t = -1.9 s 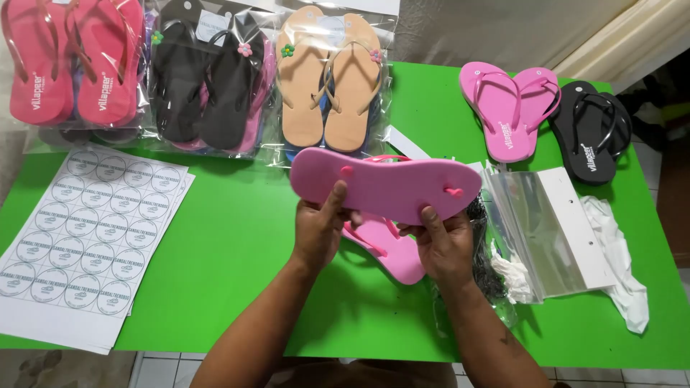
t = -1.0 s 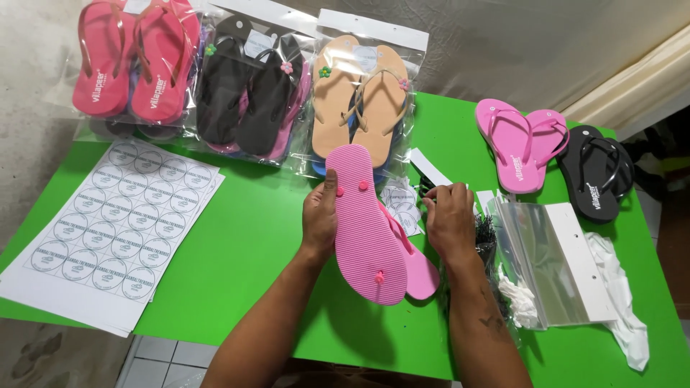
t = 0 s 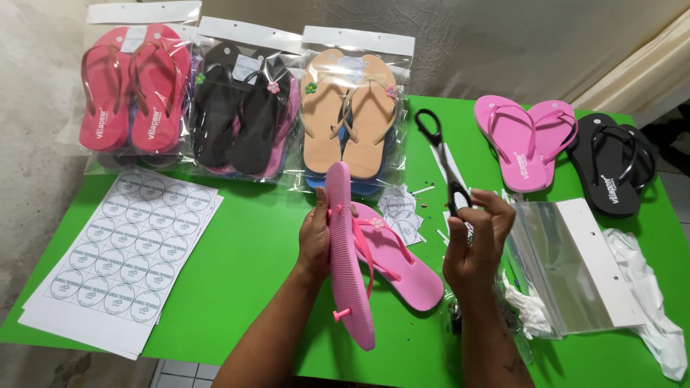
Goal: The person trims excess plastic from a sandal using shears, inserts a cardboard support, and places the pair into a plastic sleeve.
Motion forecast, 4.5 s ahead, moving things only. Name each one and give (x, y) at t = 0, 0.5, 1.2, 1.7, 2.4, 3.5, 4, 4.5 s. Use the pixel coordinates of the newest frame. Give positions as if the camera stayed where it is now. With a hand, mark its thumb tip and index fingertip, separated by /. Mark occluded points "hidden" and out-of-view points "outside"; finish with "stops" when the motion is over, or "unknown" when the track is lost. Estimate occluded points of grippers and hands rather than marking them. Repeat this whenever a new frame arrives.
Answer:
pink flip-flop with green flower: (347, 254) (330, 250) (375, 264) (372, 252) (373, 267) (346, 198) (328, 191) (330, 192)
black-handled scissors: (448, 170) (393, 218) (424, 215) (422, 226) (422, 224) (444, 224) (389, 257) (386, 259)
left hand: (317, 187)/(345, 213) (304, 179)/(338, 191) (348, 201)/(354, 232) (370, 204)/(368, 226) (382, 215)/(378, 229) (371, 214)/(367, 207) (348, 203)/(347, 210) (353, 206)/(353, 218)
right hand: (456, 220)/(458, 220) (398, 236)/(397, 228) (405, 218)/(414, 214) (387, 243)/(410, 223) (390, 239)/(409, 222) (417, 222)/(436, 222) (403, 261)/(373, 306) (395, 258)/(387, 310)

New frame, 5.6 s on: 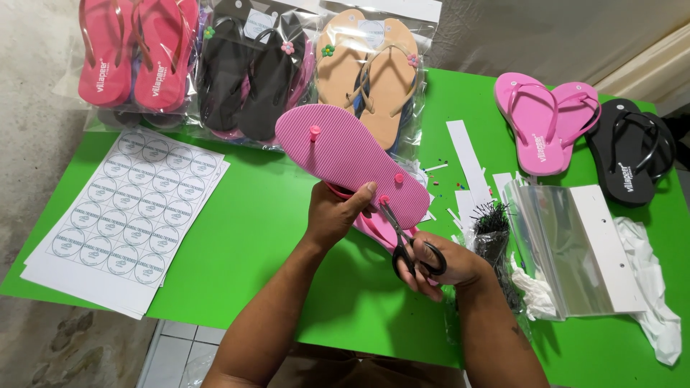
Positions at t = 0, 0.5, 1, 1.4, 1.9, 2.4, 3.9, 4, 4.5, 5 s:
pink flip-flop with green flower: (350, 162) (344, 163) (345, 165) (342, 165) (345, 166) (353, 185) (346, 162) (346, 161) (372, 180) (370, 184)
black-handled scissors: (404, 239) (400, 237) (403, 238) (402, 236) (405, 239) (415, 240) (417, 225) (418, 227) (494, 202) (472, 204)
left hand: (375, 184)/(373, 198) (372, 182)/(372, 196) (376, 185)/(369, 185) (374, 185)/(367, 179) (377, 191)/(371, 179) (354, 203)/(377, 197) (361, 178)/(362, 176) (361, 178)/(361, 176) (388, 198)/(388, 201) (387, 201)/(386, 203)
right hand: (419, 238)/(413, 289) (394, 245)/(410, 285) (394, 245)/(415, 283) (397, 245)/(415, 282) (401, 246)/(412, 284) (419, 239)/(430, 286) (413, 235)/(404, 270) (415, 242)/(400, 270) (468, 194)/(448, 177) (424, 206)/(428, 183)

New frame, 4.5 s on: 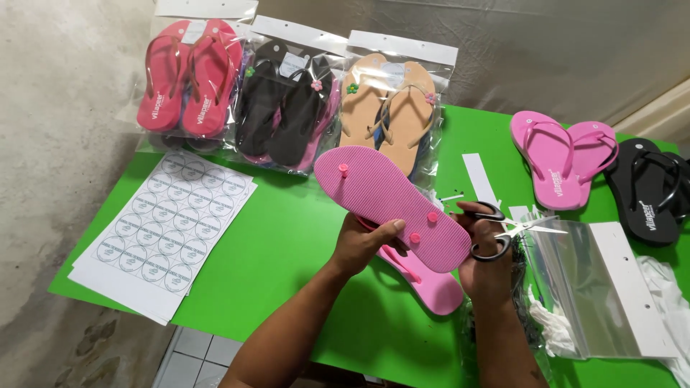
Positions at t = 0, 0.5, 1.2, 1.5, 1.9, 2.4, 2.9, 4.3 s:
pink flip-flop with green flower: (390, 205) (388, 208) (384, 208) (408, 246) (426, 271) (429, 275) (427, 277) (494, 240)
black-handled scissors: (507, 230) (485, 230) (483, 239) (489, 232) (483, 226) (482, 230) (479, 231) (590, 245)
left hand: (405, 222)/(405, 225) (404, 225)/(403, 227) (352, 187)/(351, 180) (388, 205)/(385, 185) (431, 244)/(428, 217) (425, 250)/(424, 231) (418, 247)/(420, 239) (442, 264)/(438, 244)
right hand: (482, 221)/(463, 205) (439, 231)/(443, 210) (434, 241)/(445, 220) (451, 233)/(453, 214) (440, 231)/(439, 219) (463, 247)/(451, 221) (449, 244)/(450, 225) (572, 228)/(551, 214)

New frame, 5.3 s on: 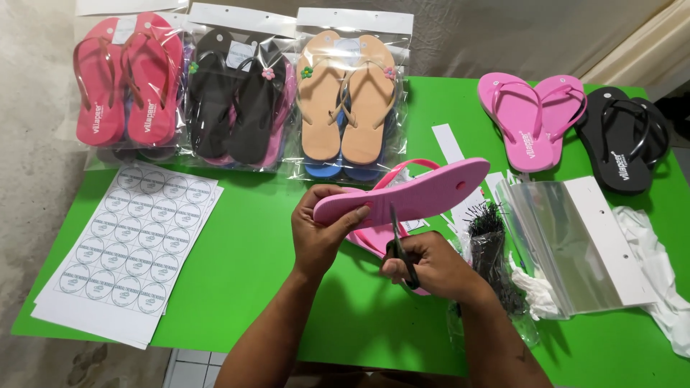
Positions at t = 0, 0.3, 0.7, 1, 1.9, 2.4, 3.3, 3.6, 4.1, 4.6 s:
pink flip-flop with green flower: (401, 198) (419, 172) (372, 195) (355, 174) (337, 168) (347, 171) (342, 171) stops
black-handled scissors: (399, 246) (435, 220) (446, 215) (484, 200) (396, 244) (399, 249) (402, 246) (397, 245) (395, 245) (450, 245)
left hand: (369, 210)/(347, 192) (369, 211)/(359, 199) (382, 215)/(379, 205) (369, 200)/(363, 199) (357, 195)/(350, 192) (366, 199)/(357, 198) (362, 204)/(355, 199) (353, 198)/(347, 193) (354, 199)/(347, 195) (343, 189)/(338, 190)
right hand: (381, 265)/(394, 279) (399, 219)/(424, 209) (413, 228)/(434, 206) (460, 204)/(447, 190) (395, 244)/(395, 296) (391, 259)/(411, 298) (399, 259)/(421, 293) (404, 254)/(404, 297) (388, 257)/(403, 293) (479, 272)/(432, 291)

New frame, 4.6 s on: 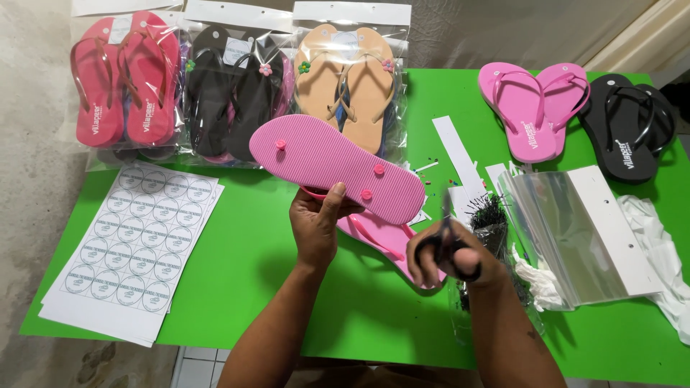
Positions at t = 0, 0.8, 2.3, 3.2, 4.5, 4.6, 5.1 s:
pink flip-flop with green flower: (334, 167) (345, 163) (401, 234) (386, 252) (400, 160) (398, 160) (280, 241)
black-handled scissors: (448, 237) (463, 201) (454, 205) (443, 214) (444, 202) (447, 203) (439, 192)
left hand: (340, 185)/(336, 186) (378, 203)/(366, 187) (347, 199)/(375, 196) (387, 209)/(379, 219) (390, 220)/(381, 194) (390, 220)/(380, 196) (283, 292)/(276, 277)
right hand: (478, 264)/(431, 284) (417, 202)/(438, 193) (415, 208)/(446, 200) (404, 217)/(432, 212) (410, 201)/(438, 195) (411, 205)/(438, 198) (418, 198)/(438, 191)

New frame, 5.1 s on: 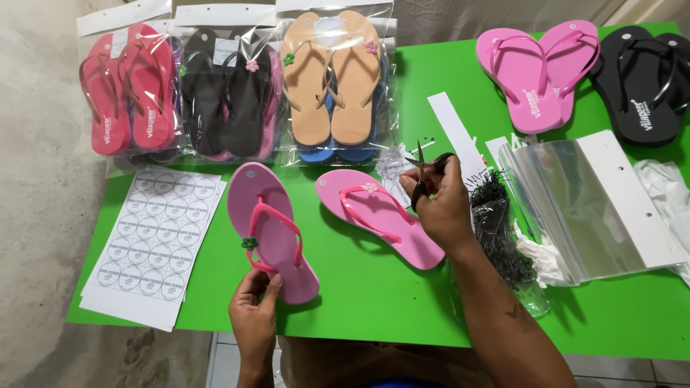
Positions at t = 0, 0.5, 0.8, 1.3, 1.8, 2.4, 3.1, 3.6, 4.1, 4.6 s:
pink flip-flop with pink flower: (379, 217) (363, 221) (378, 237) (397, 229) (376, 231) (369, 230) (361, 229) (355, 231) (364, 234) (366, 229)
black-handled scissors: (424, 174) (402, 181) (412, 181) (442, 165) (435, 170) (426, 173) (412, 185) (408, 185) (412, 183) (421, 180)
left hand: (281, 279)/(275, 266) (276, 272)/(249, 255) (333, 214)/(311, 181) (367, 181)/(358, 164) (365, 188)/(363, 176) (351, 187)/(360, 182) (364, 188)/(360, 188) (358, 179)/(353, 183) (351, 182)/(352, 186) (357, 182)/(359, 176)
right hand: (402, 181)/(424, 173) (388, 195)/(406, 184) (385, 212)/(403, 195) (420, 171)/(416, 185) (411, 174)/(410, 181) (400, 187)/(415, 179) (384, 191)/(404, 185) (381, 194)/(401, 188) (388, 190)/(403, 183) (398, 188)/(413, 182)

